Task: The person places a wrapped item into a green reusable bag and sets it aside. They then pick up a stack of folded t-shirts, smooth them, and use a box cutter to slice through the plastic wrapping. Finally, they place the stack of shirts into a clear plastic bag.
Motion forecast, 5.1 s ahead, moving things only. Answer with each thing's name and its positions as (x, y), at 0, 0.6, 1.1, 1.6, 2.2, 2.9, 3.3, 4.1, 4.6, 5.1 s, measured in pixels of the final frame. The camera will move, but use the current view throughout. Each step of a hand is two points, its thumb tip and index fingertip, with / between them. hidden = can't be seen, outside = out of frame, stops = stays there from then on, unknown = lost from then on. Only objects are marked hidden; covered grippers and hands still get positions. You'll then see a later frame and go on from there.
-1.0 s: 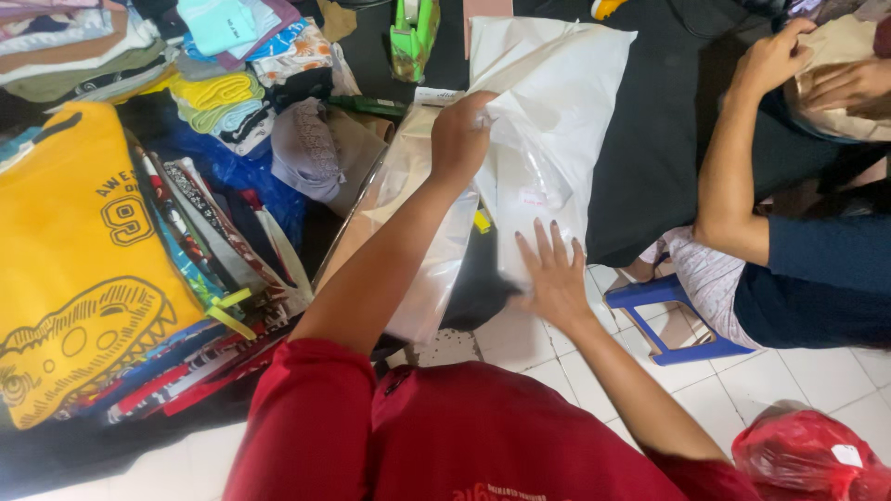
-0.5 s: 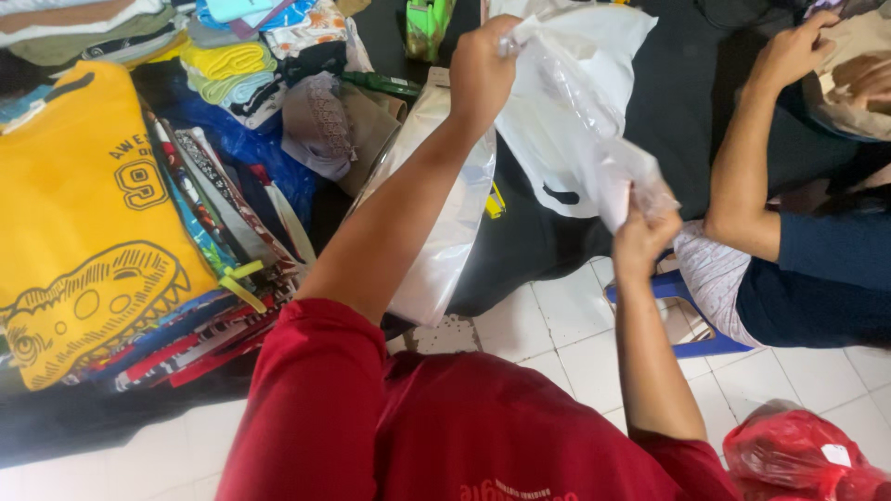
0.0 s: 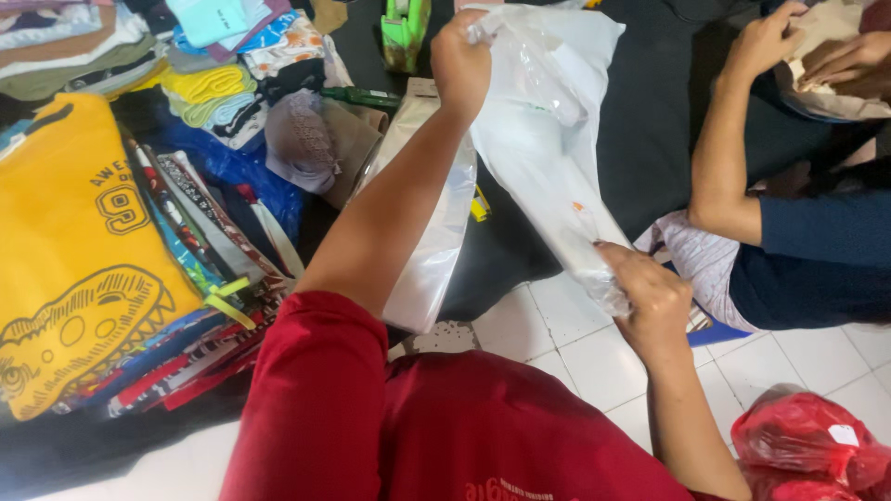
white plastic bag: (546, 104) (539, 97) (556, 105) (545, 115) (538, 126) stops
large clear plastic bag: (536, 70) (524, 110) (562, 92) (488, 152) (411, 214) (409, 212) (449, 217) (519, 186) (598, 192) (647, 250)
bundle of clear plastic bags: (578, 237) (599, 240) (645, 210) (565, 220) (504, 239) stops
left hand: (489, 35)/(485, 13) (484, 60)/(485, 40) (520, 64)/(520, 42) (532, 195)/(552, 169) (441, 258)/(419, 227) (460, 305)/(464, 290) (453, 311)/(439, 275) (479, 258)/(467, 213) (478, 246)/(466, 204) (491, 241)/(487, 213)
right hand: (602, 274)/(603, 247) (629, 264)/(626, 245) (680, 234)/(683, 217) (517, 204)/(522, 175) (505, 265)/(506, 243) (449, 226)/(461, 187) (517, 216)/(528, 193) (602, 172)/(615, 166) (706, 230)/(725, 225) (708, 373)/(718, 366)

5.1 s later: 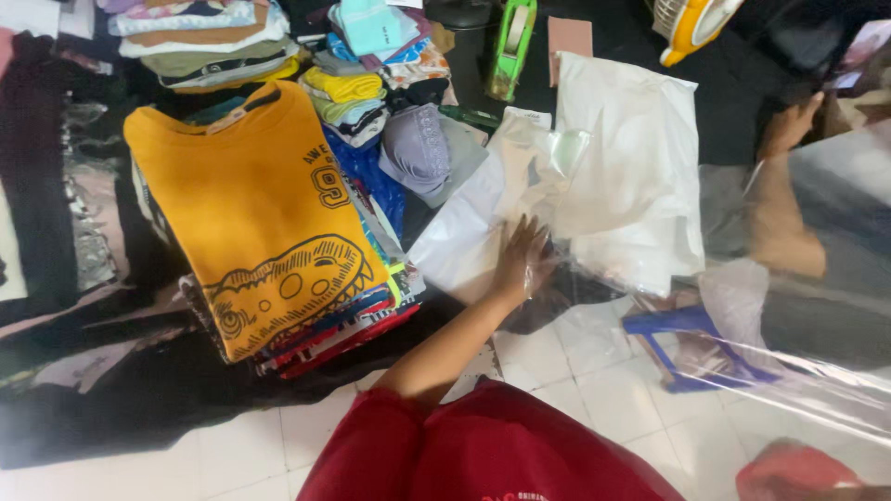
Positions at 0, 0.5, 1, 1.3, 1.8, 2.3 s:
large clear plastic bag: (724, 292) (648, 382) (556, 373) (552, 437) (417, 443) (318, 281)
left hand: (553, 266)/(553, 239) (404, 304)/(491, 292) (450, 350)/(449, 346) (531, 433)/(518, 398) (225, 439)/(216, 413) (8, 282)/outside
right hand: (791, 409)/(802, 403) (796, 456)/(799, 446) (680, 406)/(679, 382) (580, 420)/(585, 367) (486, 248)/(480, 250) (460, 87)/(457, 95)

